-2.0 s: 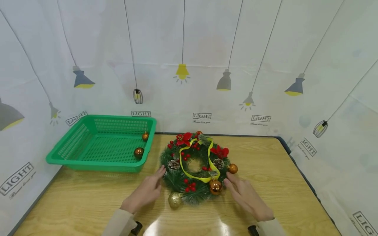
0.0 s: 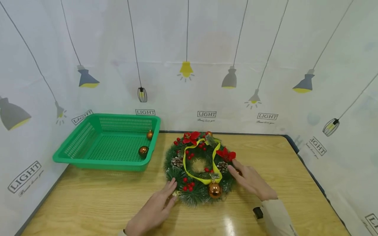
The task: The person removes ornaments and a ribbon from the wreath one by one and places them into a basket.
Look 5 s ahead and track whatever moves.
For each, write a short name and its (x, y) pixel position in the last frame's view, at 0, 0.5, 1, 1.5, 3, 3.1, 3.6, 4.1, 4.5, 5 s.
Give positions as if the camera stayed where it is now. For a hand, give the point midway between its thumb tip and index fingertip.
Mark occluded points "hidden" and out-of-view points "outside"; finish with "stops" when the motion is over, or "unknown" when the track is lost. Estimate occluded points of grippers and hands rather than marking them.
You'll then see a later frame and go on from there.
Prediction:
glittery gold ball ornament: (175, 195) (174, 193) (170, 189) hidden hidden hidden (164, 175) (161, 178) (161, 181) (164, 181)
shiny copper ball ornament: (215, 191) (213, 191) (207, 191) (201, 191) (193, 191) stops
left hand: (178, 186) (178, 183) (175, 179) (174, 175) (174, 168) (172, 168) (166, 172) (165, 175) (166, 179) (170, 179)
right hand: (228, 160) (229, 162) (230, 165) (230, 170) (231, 181) stops

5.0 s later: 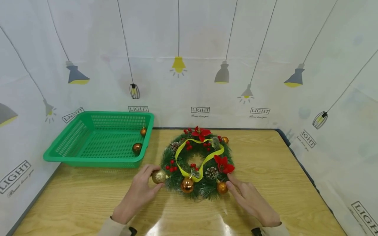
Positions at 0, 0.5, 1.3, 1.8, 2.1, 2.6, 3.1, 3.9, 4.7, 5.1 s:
glittery gold ball ornament: (158, 176) (158, 177) (159, 173) (154, 171) (151, 170) (143, 161) (135, 150) (110, 144) (107, 139) (109, 135)
left hand: (164, 175) (164, 174) (165, 170) (161, 168) (158, 166) (152, 157) (144, 148) (124, 143) (114, 136) (114, 134)

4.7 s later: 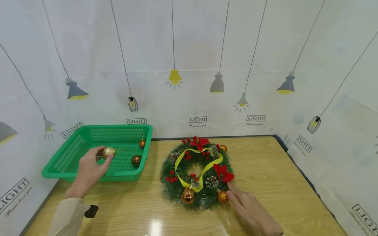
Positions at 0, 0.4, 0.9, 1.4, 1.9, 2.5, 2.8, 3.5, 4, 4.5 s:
glittery gold ball ornament: (108, 153) (110, 150) (110, 151) (133, 155) stops
left hand: (113, 150) (113, 147) (113, 148) (111, 145) (128, 146) (144, 156) (152, 160) (167, 178) (179, 188) (187, 193)

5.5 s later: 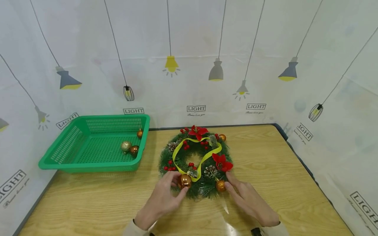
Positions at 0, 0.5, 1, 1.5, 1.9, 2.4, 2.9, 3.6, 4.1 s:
shiny copper ball ornament: (185, 182) (183, 175) (182, 167) (182, 162) (182, 160) (180, 159) (172, 153) (148, 144) (126, 141)
left hand: (187, 180) (185, 172) (183, 164) (184, 159) (184, 157) (182, 156) (174, 151) (149, 142) (130, 138)

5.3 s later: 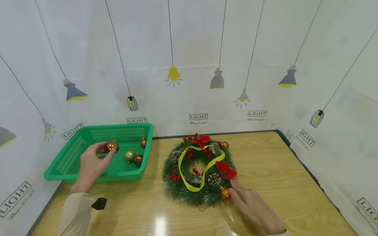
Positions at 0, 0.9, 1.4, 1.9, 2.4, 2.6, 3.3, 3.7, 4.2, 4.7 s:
shiny copper ball ornament: (112, 147) (104, 148) (128, 170) stops
left hand: (116, 146) (108, 146) (110, 147) (120, 148) (137, 156) (144, 160) (160, 177) (169, 185) (173, 190) (170, 187)
right hand: (228, 181) (228, 181) (228, 182) (228, 182) (228, 182) (227, 182) (228, 182) (228, 182) (228, 183) (227, 189)

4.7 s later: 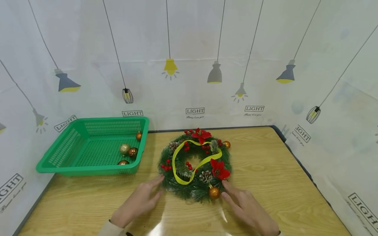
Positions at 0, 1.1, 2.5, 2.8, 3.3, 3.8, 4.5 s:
left hand: (166, 181) (161, 174) (172, 191) (169, 189) (165, 182) (165, 177) (162, 172)
right hand: (222, 183) (214, 191) (225, 159) (224, 163) (224, 169) (222, 175) (219, 181)

